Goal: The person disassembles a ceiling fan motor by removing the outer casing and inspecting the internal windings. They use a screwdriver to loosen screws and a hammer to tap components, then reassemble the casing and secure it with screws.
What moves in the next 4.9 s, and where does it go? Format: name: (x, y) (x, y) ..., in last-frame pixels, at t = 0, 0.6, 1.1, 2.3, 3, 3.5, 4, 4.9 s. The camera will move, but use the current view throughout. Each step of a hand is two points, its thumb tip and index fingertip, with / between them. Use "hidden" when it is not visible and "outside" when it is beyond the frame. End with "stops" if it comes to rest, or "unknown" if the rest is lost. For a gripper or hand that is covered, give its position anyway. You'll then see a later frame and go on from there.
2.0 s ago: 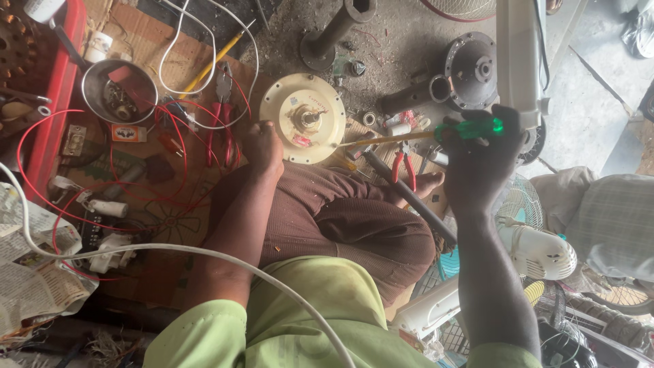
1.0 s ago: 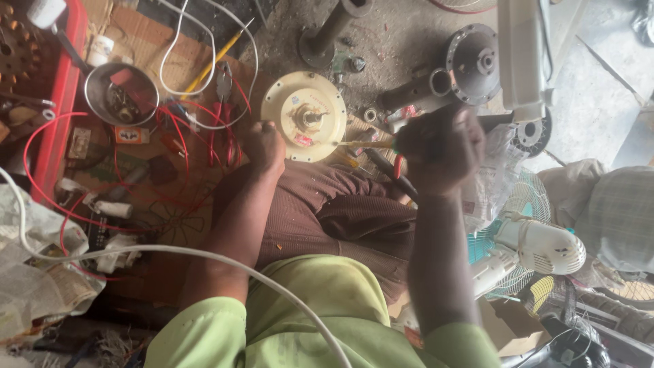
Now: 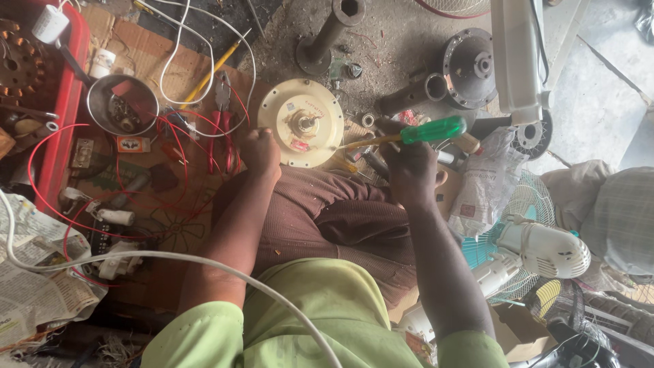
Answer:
green-handled screwdriver: (403, 137) (432, 121) (462, 99) (367, 223) stops
cream ceiling fan motor casing: (300, 123) (301, 120) (305, 118) (306, 113) (308, 112) (315, 107) (320, 101) (320, 97)
left hand: (267, 127)/(271, 126) (264, 111)/(263, 116) (262, 116)/(266, 128) (288, 148)/(280, 146) (287, 113)/(286, 121) (314, 123)/(315, 121) (304, 121)/(309, 122) (180, 159)/(180, 154)
right hand: (381, 144)/(384, 122) (408, 134)/(425, 109) (473, 108)/(554, 78) (341, 127)/(340, 117) (336, 124)/(344, 129) (355, 105)/(354, 103) (343, 141)/(333, 131) (418, 165)/(414, 163)

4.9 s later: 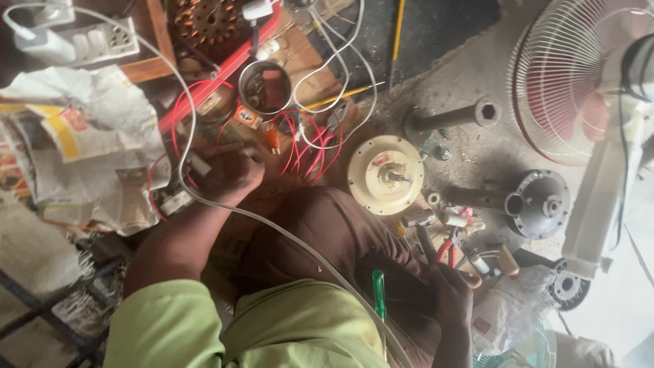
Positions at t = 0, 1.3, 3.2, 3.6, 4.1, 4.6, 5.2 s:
cream ceiling fan motor casing: (386, 175) (386, 175) (402, 188) (384, 180) (386, 179) (380, 181) (369, 181)
left hand: (252, 158)/(254, 155) (344, 179)/(342, 165) (399, 163)/(373, 142) (386, 153)/(381, 129) (393, 152)/(395, 132) (383, 152)/(383, 132) (367, 149)/(370, 133)
right hand: (436, 270)/(433, 265) (531, 311)/(530, 301) (453, 200)/(452, 191) (436, 170)/(430, 162) (433, 175)/(430, 174) (428, 191)/(424, 184) (439, 193)/(445, 184)

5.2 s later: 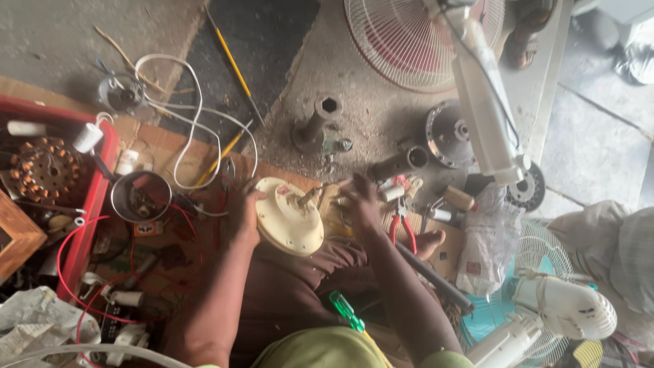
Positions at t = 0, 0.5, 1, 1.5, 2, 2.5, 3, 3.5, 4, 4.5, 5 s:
cream ceiling fan motor casing: (288, 216) (290, 217) (290, 215) (300, 218) (300, 218) (300, 220) (304, 214) stops
left hand: (264, 193)/(262, 175) (279, 195)/(263, 186) (318, 186)/(322, 183) (326, 186)/(328, 185) (319, 189)/(320, 188) (309, 187)/(314, 186) (319, 182)/(325, 184) (315, 185)/(323, 184) (316, 187)/(323, 184) (313, 182)/(320, 183) (320, 184)/(326, 181)
right hand: (349, 189)/(351, 178) (321, 186)/(320, 189) (319, 169)/(320, 177) (341, 174)/(336, 179) (333, 176)/(325, 179) (321, 192)/(310, 183) (329, 176)/(321, 177) (326, 183)/(322, 179) (324, 185)/(323, 179) (317, 184)/(321, 179) (331, 181)/(326, 178)

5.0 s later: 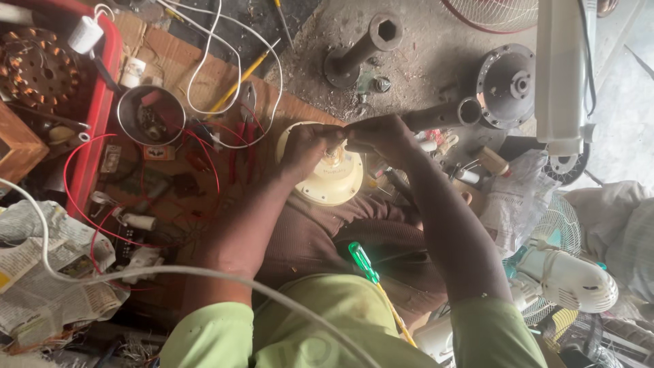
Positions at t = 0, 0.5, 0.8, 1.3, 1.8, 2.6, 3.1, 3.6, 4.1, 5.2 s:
right hand: (353, 134)/(347, 130) (351, 129)/(348, 127) (350, 132)/(346, 128) (351, 135)/(347, 130) (349, 130)/(347, 126) (355, 128)/(349, 129) (347, 134)/(348, 132) (351, 132)/(348, 133) (346, 138)/(343, 134) (337, 142)/(332, 139)

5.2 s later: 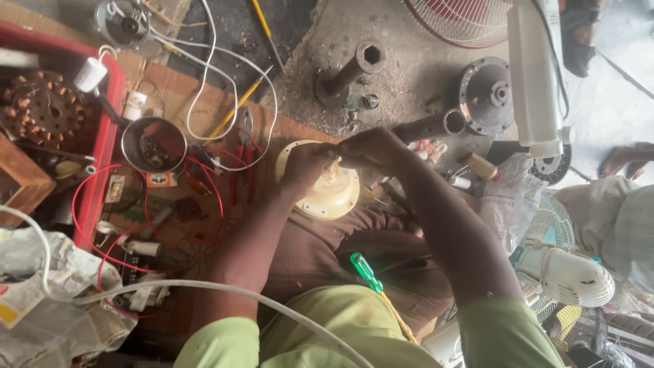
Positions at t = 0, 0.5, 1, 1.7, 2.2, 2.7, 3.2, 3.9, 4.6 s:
cream ceiling fan motor casing: (319, 180) (320, 179) (320, 180) (320, 177) (321, 178) (324, 175) (325, 184) (324, 183) (357, 147)
left hand: (333, 152)/(339, 151) (336, 151)/(342, 151) (335, 152)/(341, 150) (334, 152)/(339, 151) (336, 154)/(337, 150) (339, 152)/(339, 149) (342, 163)/(341, 158) (298, 166)/(285, 152) (340, 160)/(309, 110)
right hand: (336, 156)/(332, 153) (345, 149)/(342, 146) (344, 159)/(343, 152) (349, 165)/(354, 151) (346, 143)/(343, 146) (348, 148)/(347, 146) (345, 167)/(347, 163) (355, 188)/(359, 172) (390, 153)/(397, 131)

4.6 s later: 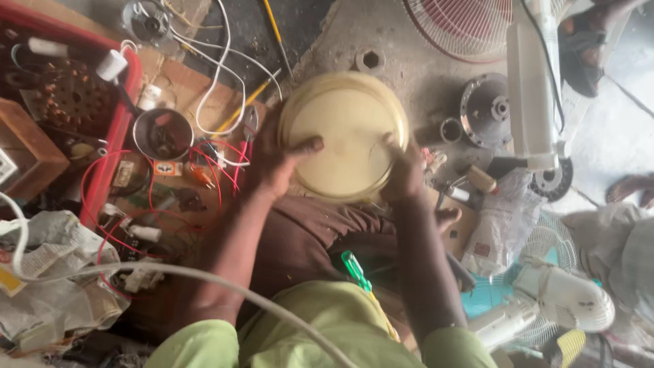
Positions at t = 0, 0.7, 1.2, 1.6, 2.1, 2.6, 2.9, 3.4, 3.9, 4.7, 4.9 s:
cream ceiling fan motor casing: (343, 137) (335, 148) (331, 146) (331, 142) (334, 150) (337, 165) (325, 153) (325, 153) (334, 140) (353, 139) (319, 159)
left hand: (322, 144)/(299, 99) (320, 141)/(294, 111) (311, 132)/(292, 113) (317, 131)/(310, 120) (317, 142)/(294, 121) (301, 136)/(303, 136) (306, 143)/(302, 130) (307, 154)/(287, 134) (314, 148)/(290, 136) (300, 125)/(315, 120) (273, 135)/(325, 135)
right hand: (376, 147)/(385, 127) (351, 144)/(363, 127) (353, 139)/(365, 126) (354, 130)/(367, 120) (358, 144)/(363, 146) (370, 149)/(369, 138) (360, 151)/(356, 139) (349, 149)/(357, 138) (366, 151)/(370, 137) (413, 152)/(413, 107) (364, 201)/(355, 148)

